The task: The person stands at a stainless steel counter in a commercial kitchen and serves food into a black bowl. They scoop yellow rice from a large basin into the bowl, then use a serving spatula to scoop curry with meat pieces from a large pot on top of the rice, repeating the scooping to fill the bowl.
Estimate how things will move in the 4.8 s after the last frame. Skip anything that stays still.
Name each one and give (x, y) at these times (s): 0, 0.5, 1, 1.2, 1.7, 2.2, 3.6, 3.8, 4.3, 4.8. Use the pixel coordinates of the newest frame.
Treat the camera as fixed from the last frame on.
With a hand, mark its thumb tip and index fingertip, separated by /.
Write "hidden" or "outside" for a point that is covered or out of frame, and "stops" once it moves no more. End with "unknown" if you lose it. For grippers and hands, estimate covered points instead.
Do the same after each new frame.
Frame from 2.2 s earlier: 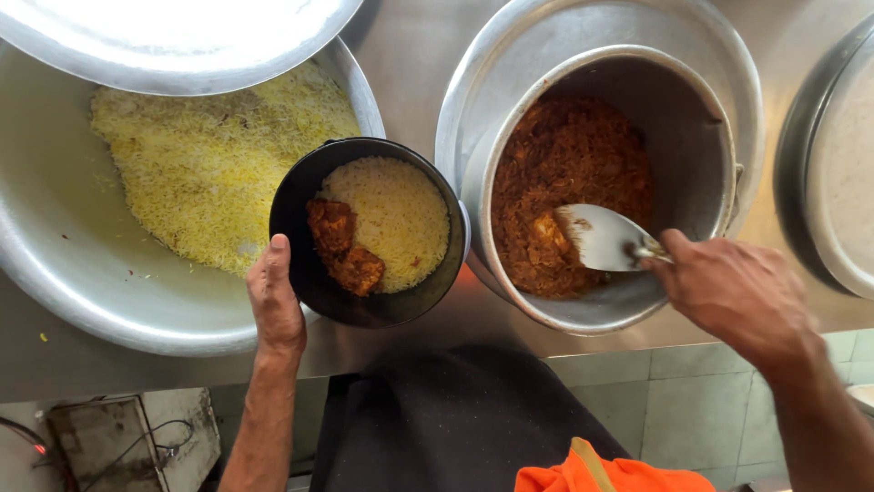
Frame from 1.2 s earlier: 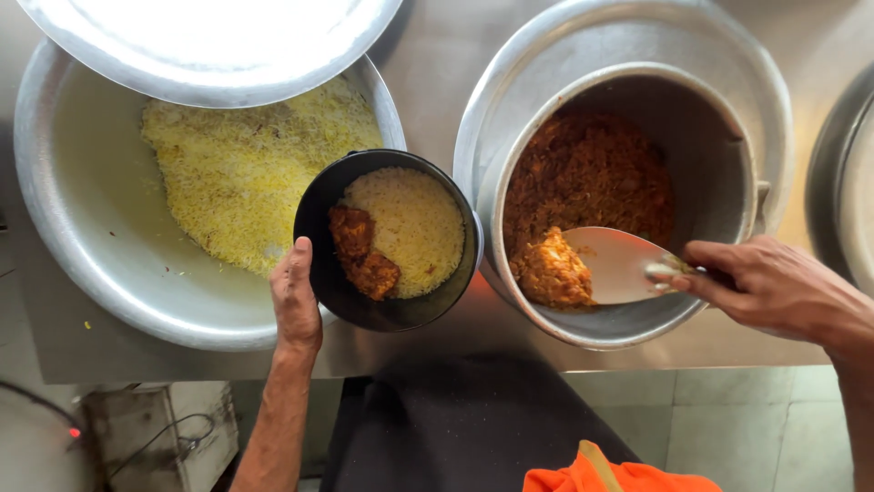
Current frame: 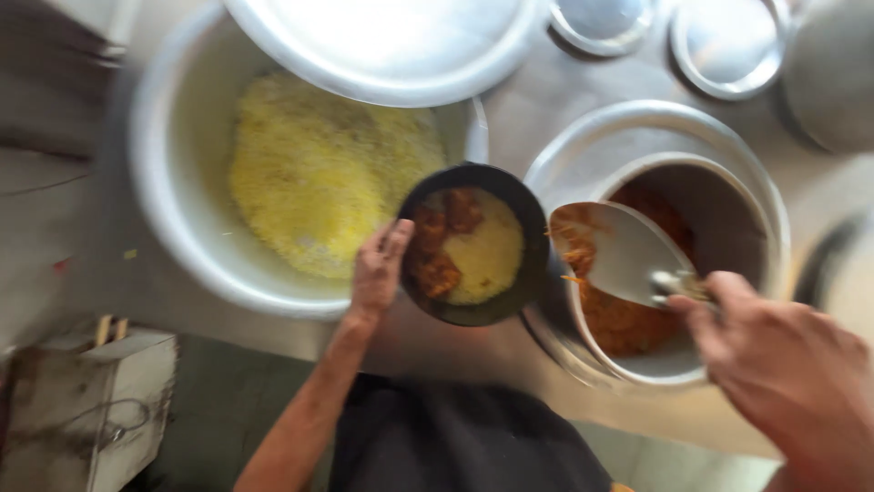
black bowl: (472, 246) (460, 244) stops
metal serving spatula: (635, 260) (669, 317) (660, 318) (642, 309) (639, 312) (662, 315) (714, 302) (681, 299) (669, 264) (710, 249)
left hand: (405, 225)/(412, 219) (400, 225)/(401, 251) (395, 227)/(378, 261) (397, 227)/(382, 260) (397, 227)/(385, 260) (389, 229)/(386, 245) (400, 226)/(409, 233) (400, 227)/(401, 253) (394, 227)/(378, 263) (397, 227)/(383, 263)
right hand: (677, 296)/(712, 310) (705, 339)/(731, 369) (686, 335)/(705, 355) (674, 330)/(694, 351) (662, 328)/(679, 337) (692, 343)/(720, 360) (742, 340)/(771, 354) (719, 337)/(743, 357) (698, 302)/(723, 317) (729, 286)/(754, 308)

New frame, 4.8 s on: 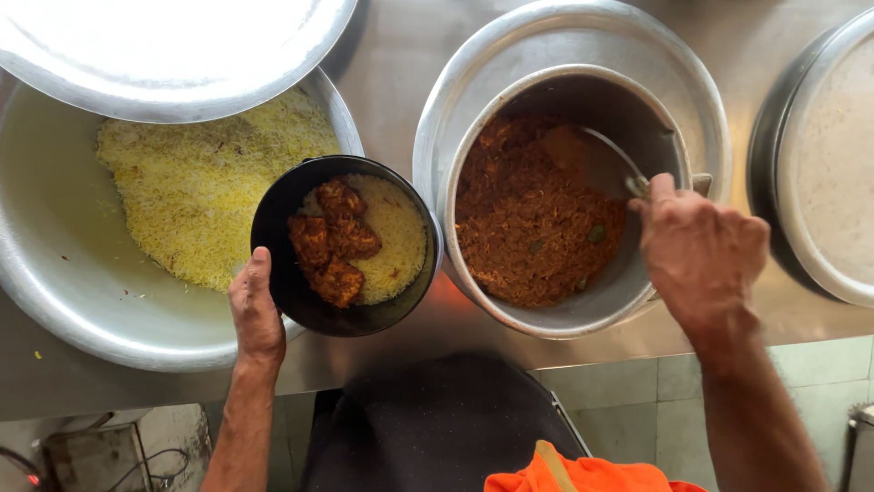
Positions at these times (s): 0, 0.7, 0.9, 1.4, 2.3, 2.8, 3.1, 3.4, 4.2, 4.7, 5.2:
black bowl: (344, 246) (346, 247) (343, 247) (345, 246) (345, 248) (346, 246) (346, 246) (349, 245) (350, 244) stops
metal serving spatula: (610, 164) (602, 168) (582, 196) (606, 171) (613, 176) (608, 167) (618, 174) (602, 184) (597, 210) (581, 197) (412, 244)
left hand: (259, 251)/(266, 290) (258, 254)/(268, 291) (256, 252)/(272, 288) (257, 252)/(274, 286) (258, 252)/(292, 260) (261, 250)/(290, 268) (259, 251)/(279, 277) (260, 251)/(280, 278) (264, 251)/(294, 253) (272, 247)/(294, 233) (273, 248)/(287, 227)
right hand: (637, 201)/(670, 216) (630, 213)/(664, 226) (622, 229)/(653, 235) (636, 215)/(667, 230) (646, 188)/(681, 205) (638, 185)/(676, 194) (653, 197)/(682, 199) (637, 203)/(668, 210) (633, 238)/(657, 239) (629, 226)/(626, 227) (446, 255)/(479, 224)

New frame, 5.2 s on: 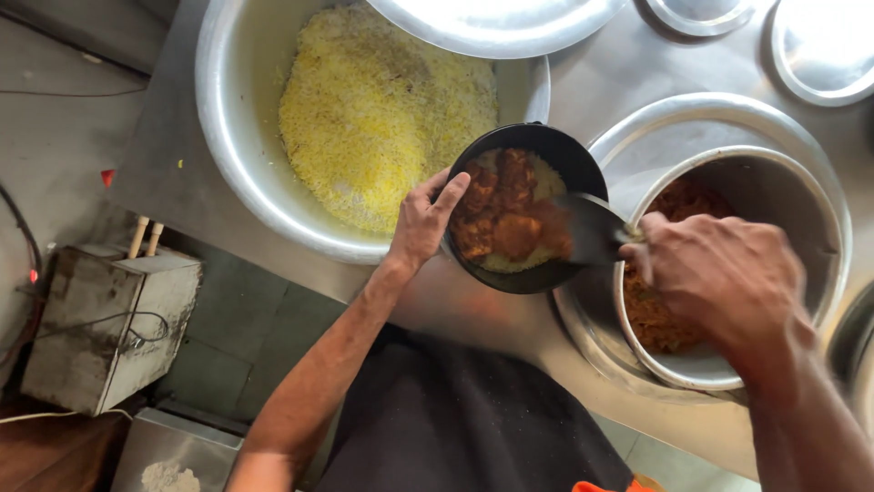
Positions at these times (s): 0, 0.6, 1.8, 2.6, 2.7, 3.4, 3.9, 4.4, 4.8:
black bowl: (524, 208) (510, 208) stops
metal serving spatula: (590, 231) (775, 285) (727, 256) (783, 240) (787, 242) (766, 256) (740, 251) (726, 236) (711, 237)
left hand: (464, 176)/(466, 166) (454, 177)/(461, 183) (450, 178)/(443, 203) (444, 177)/(438, 206) (450, 175)/(451, 196) (449, 177)/(454, 188) (450, 178)/(458, 192) (454, 175)/(463, 183) (448, 176)/(456, 187)
right hand: (630, 252)/(659, 242) (824, 319)/(859, 334) (783, 305)/(779, 311) (797, 295)/(794, 313) (808, 294)/(804, 318) (786, 304)/(777, 320) (763, 283)/(772, 302) (782, 264)/(785, 278) (774, 259)/(770, 256)

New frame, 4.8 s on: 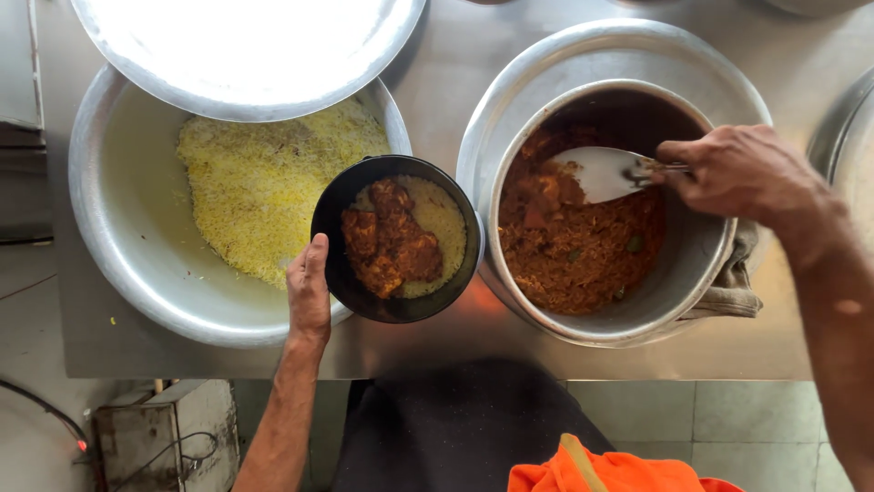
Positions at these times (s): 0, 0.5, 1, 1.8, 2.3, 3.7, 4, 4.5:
black bowl: (395, 239) (397, 240) (397, 240) (399, 242) (399, 234) (387, 227) stops
metal serving spatula: (608, 174) (596, 180) (581, 189) (594, 212) (645, 177) (622, 190) (609, 183) (610, 183)
left hand: (320, 239)/(344, 239) (319, 237)/(345, 239) (321, 238)/(346, 245) (322, 240)/(347, 236) (319, 218)/(335, 209) (320, 162)/(344, 195) (320, 163)/(347, 175) (318, 161)/(346, 175)
right hand: (669, 172)/(671, 167) (648, 176)/(650, 166) (633, 184)/(636, 178) (628, 214)/(638, 204) (695, 199)/(705, 200) (661, 214)/(694, 222) (635, 208)/(661, 220) (641, 206)/(669, 218)

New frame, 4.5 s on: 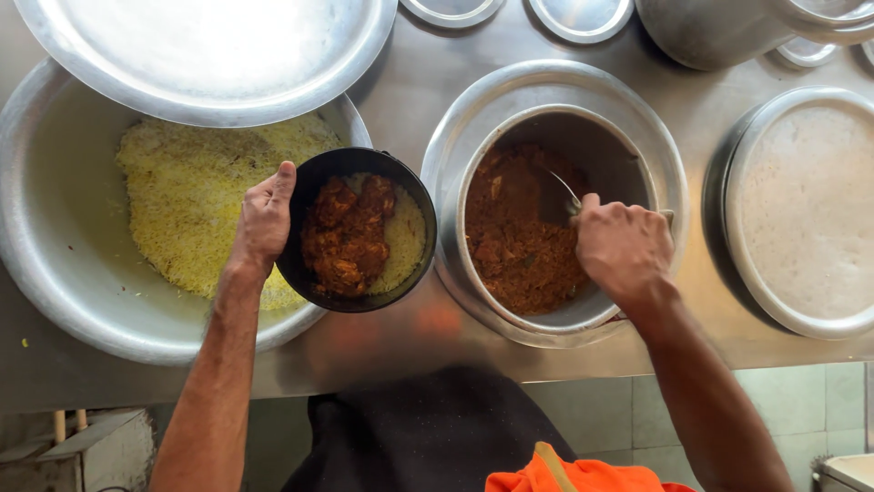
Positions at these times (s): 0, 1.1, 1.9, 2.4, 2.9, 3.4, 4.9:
metal serving spatula: (560, 194) (614, 213) (603, 191) (602, 199) (602, 207) (592, 213) (560, 225)
right hand: (586, 213)/(609, 225) (644, 240)/(671, 255) (630, 216)/(653, 228) (624, 218)/(650, 228) (647, 210)/(672, 220) (612, 224)/(646, 232) (581, 239)/(602, 239)

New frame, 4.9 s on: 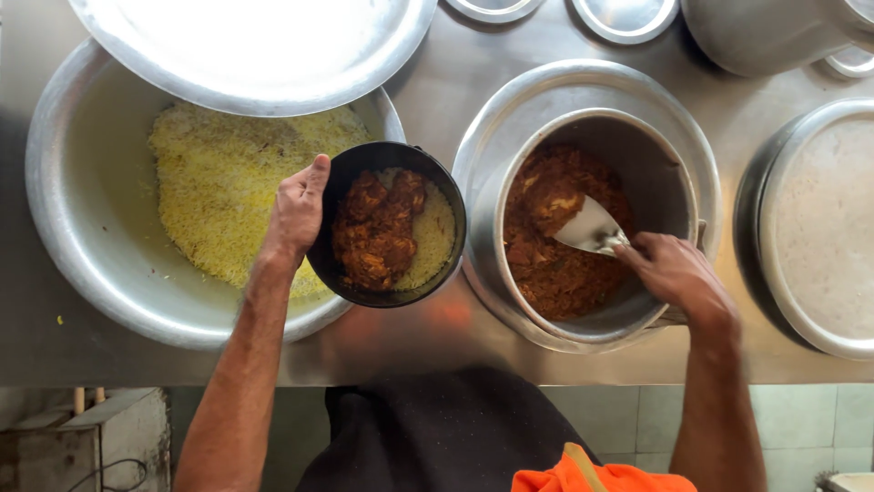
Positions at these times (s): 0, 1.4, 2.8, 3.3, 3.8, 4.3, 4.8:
black bowl: (384, 224) (406, 223) (393, 222) stops
metal serving spatula: (590, 228) (424, 241) (620, 156) (614, 174) (611, 178) (607, 176) (600, 189)
left hand: (319, 159)/(341, 174) (376, 151)/(383, 149) (357, 147)/(364, 150) stops
right hand: (612, 244)/(632, 245) (466, 219)/(475, 198) (670, 171)/(674, 180) (668, 190)/(665, 202) (647, 192)/(673, 213) (626, 188)/(657, 202) (636, 187)/(658, 187)

